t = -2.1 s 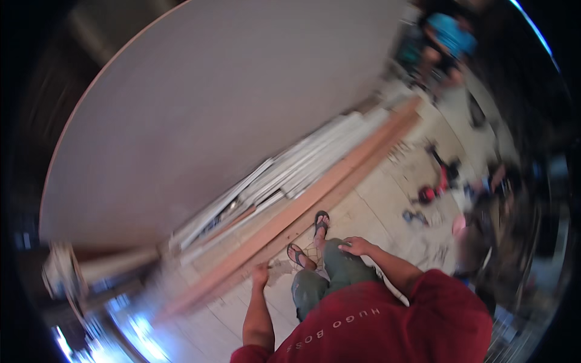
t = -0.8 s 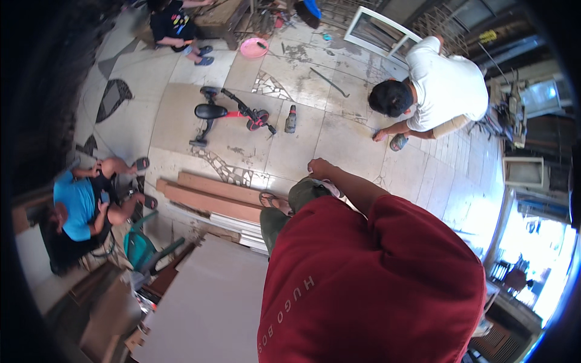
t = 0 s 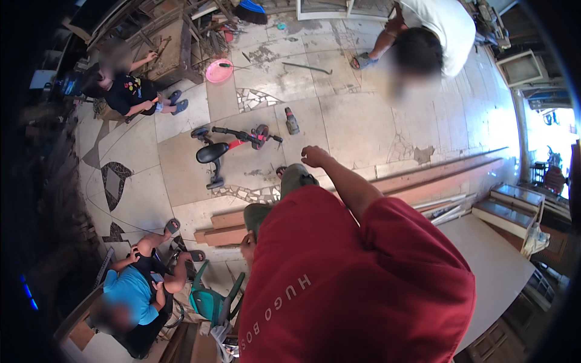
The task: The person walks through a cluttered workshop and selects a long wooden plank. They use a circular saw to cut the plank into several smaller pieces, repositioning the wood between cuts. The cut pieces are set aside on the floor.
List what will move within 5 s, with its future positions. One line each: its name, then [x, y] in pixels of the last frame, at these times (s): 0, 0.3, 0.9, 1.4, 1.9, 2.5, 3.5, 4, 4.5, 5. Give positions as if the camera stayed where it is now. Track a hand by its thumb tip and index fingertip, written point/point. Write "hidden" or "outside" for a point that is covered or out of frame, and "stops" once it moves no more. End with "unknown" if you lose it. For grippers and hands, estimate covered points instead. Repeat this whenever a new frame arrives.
left hand: [250, 230]/[251, 233] [224, 226]/[227, 228] [214, 238]/[220, 241] [192, 253]/[195, 253] [136, 237]/[139, 237] [104, 179]/[107, 179] [78, 167]/[80, 166] [75, 185]/[76, 186] [58, 148]/[59, 148] [56, 108]/[57, 107]
right hand: [303, 159]/[303, 155] [300, 164]/[302, 159] [244, 164]/[245, 158] [201, 185]/[206, 180] [173, 167]/[181, 166] [125, 147]/[130, 146] [89, 143]/[96, 140] [74, 142]/[80, 144] [69, 109]/[72, 108] [69, 103]/[71, 104]

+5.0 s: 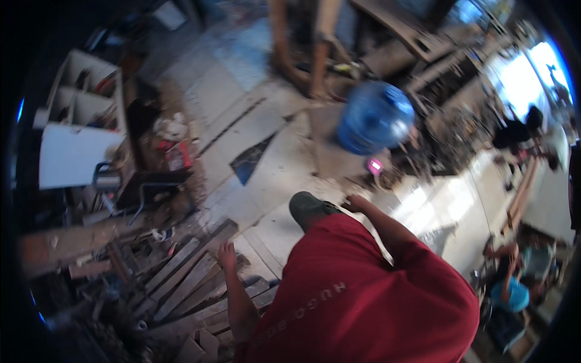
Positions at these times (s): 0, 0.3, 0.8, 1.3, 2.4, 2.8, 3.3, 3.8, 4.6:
left hand: [243, 240]/[240, 237] [220, 174]/[220, 172] [208, 154]/[210, 158] [190, 39]/[190, 41] outside outside outside outside outside
right hand: [348, 206]/[355, 206] [324, 187]/[331, 188] [249, 54]/[253, 55] [266, 57]/[272, 60] outside outside outside outside outside

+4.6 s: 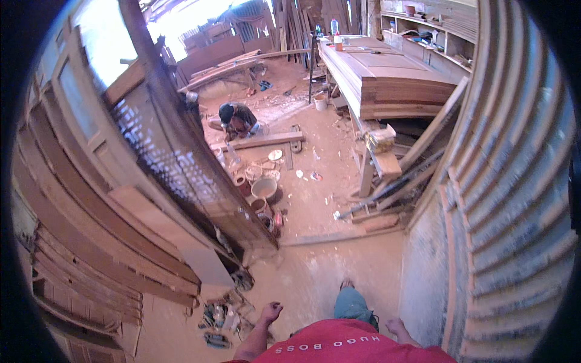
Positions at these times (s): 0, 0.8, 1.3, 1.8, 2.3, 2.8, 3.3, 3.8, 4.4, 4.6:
left hand: [282, 308]/[278, 306] [288, 194]/[285, 198] [286, 109]/[284, 112] [281, 111]/[280, 114] [266, 94]/[265, 97] [250, 87]/[250, 90] [239, 90]/[240, 92] [215, 77]/[216, 79] [213, 76]/[213, 78] [213, 72]/[213, 74]
right hand: [383, 323]/[387, 325] [323, 130]/[325, 132] [338, 136]/[341, 139] [307, 80]/[309, 82] [295, 81]/[297, 83] [281, 81]/[283, 82] [246, 68]/[247, 69] [240, 73]/[241, 73] [227, 65]/[227, 65] [227, 63]/[227, 63]

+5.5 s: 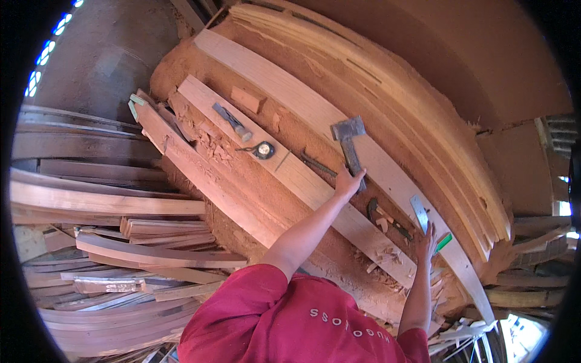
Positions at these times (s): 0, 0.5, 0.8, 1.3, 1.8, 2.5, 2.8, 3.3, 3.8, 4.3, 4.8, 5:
light wooden plank: [301, 180] [301, 180] [301, 180] [301, 180] [301, 180] [301, 180] [301, 180] [301, 180] [313, 202] [323, 222] [316, 245] [323, 240]
black tape measure: [264, 150] [264, 150] [264, 150] [264, 150] [270, 150] [294, 137] stops
chisel: [232, 122] [232, 122] [232, 122] [232, 122] [232, 122] [232, 122] [230, 124] [251, 115] [265, 127] stops
thin dark pencil: [282, 161] [282, 161] [278, 161] [312, 158] [316, 157] [316, 157] [316, 157] hidden hidden hidden hidden hidden
left hand: [365, 170]/[347, 166] [287, 161]/[279, 152] [278, 162]/[276, 160] [302, 161]/[303, 158] [276, 143]/[260, 134] [270, 132]/[247, 123] [238, 121]/[218, 120] [256, 106]/[240, 107] [275, 182]/[296, 159] [271, 203]/[302, 183] [283, 241]/[303, 230] [286, 242]/[309, 227]
right hand: [418, 231]/[430, 221] [372, 241]/[385, 232] [341, 250]/[347, 242] [360, 244]/[370, 236] [357, 245]/[376, 228] [359, 243]/[377, 228] [358, 244]/[375, 228] [347, 244]/[370, 224] [352, 239]/[368, 220] [362, 266]/[375, 248] [365, 292]/[373, 280] [370, 288]/[381, 277]

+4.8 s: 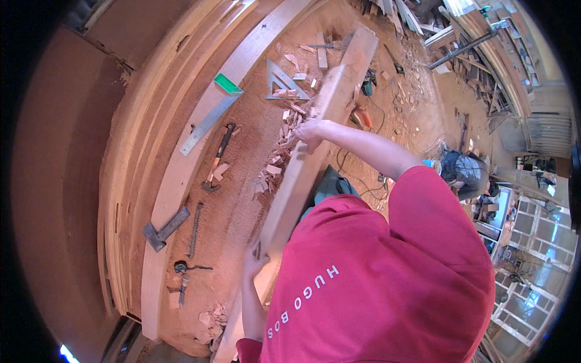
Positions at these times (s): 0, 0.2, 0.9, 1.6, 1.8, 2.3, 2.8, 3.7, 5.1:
light wooden plank: [287, 201] [277, 197] [305, 198] [297, 169] [308, 170] [289, 165] [293, 171] [258, 151] [248, 157]
left hand: [270, 259]/[257, 239] [268, 258]/[249, 240] [295, 247]/[279, 232] [307, 208]/[288, 188] [313, 214]/[292, 184] [296, 208]/[281, 188] [304, 222]/[285, 203] [280, 213]/[266, 186] [270, 217]/[254, 196]
right hand: [312, 157]/[298, 148] [307, 152]/[290, 143] [350, 142]/[333, 134] [358, 104]/[345, 96] [357, 108]/[339, 100] [336, 98]/[324, 92] [363, 122]/[356, 106] [374, 202]/[373, 200] [407, 164]/[406, 164]

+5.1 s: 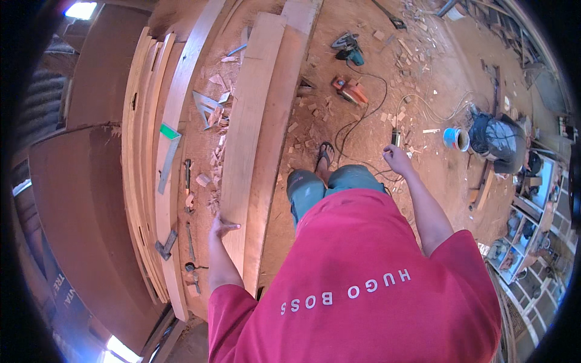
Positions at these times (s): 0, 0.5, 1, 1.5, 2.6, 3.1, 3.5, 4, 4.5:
light wooden plank: [241, 159] [242, 159] [243, 156] [250, 158] [257, 151] [261, 95] [252, 91] [258, 104] [274, 97]
teal circular saw: [349, 49] [349, 49] [349, 49] [349, 49] [349, 49] [349, 49] [349, 49] [382, 46] [401, 68]
left hand: [238, 226]/[228, 207] [241, 224]/[229, 206] [243, 224]/[229, 206] [246, 231]/[226, 216] [250, 241]/[227, 229] [275, 126]/[241, 110] [264, 122]/[243, 112] [270, 118]/[239, 109] [269, 104]/[250, 94]
right hand: [384, 154]/[386, 152] [381, 155]/[383, 152] [375, 152]/[377, 148] [368, 158]/[370, 155] [344, 160]/[346, 155] [350, 89]/[352, 86] [335, 69]/[335, 64] [376, 53]/[376, 49] [408, 91]/[409, 87]

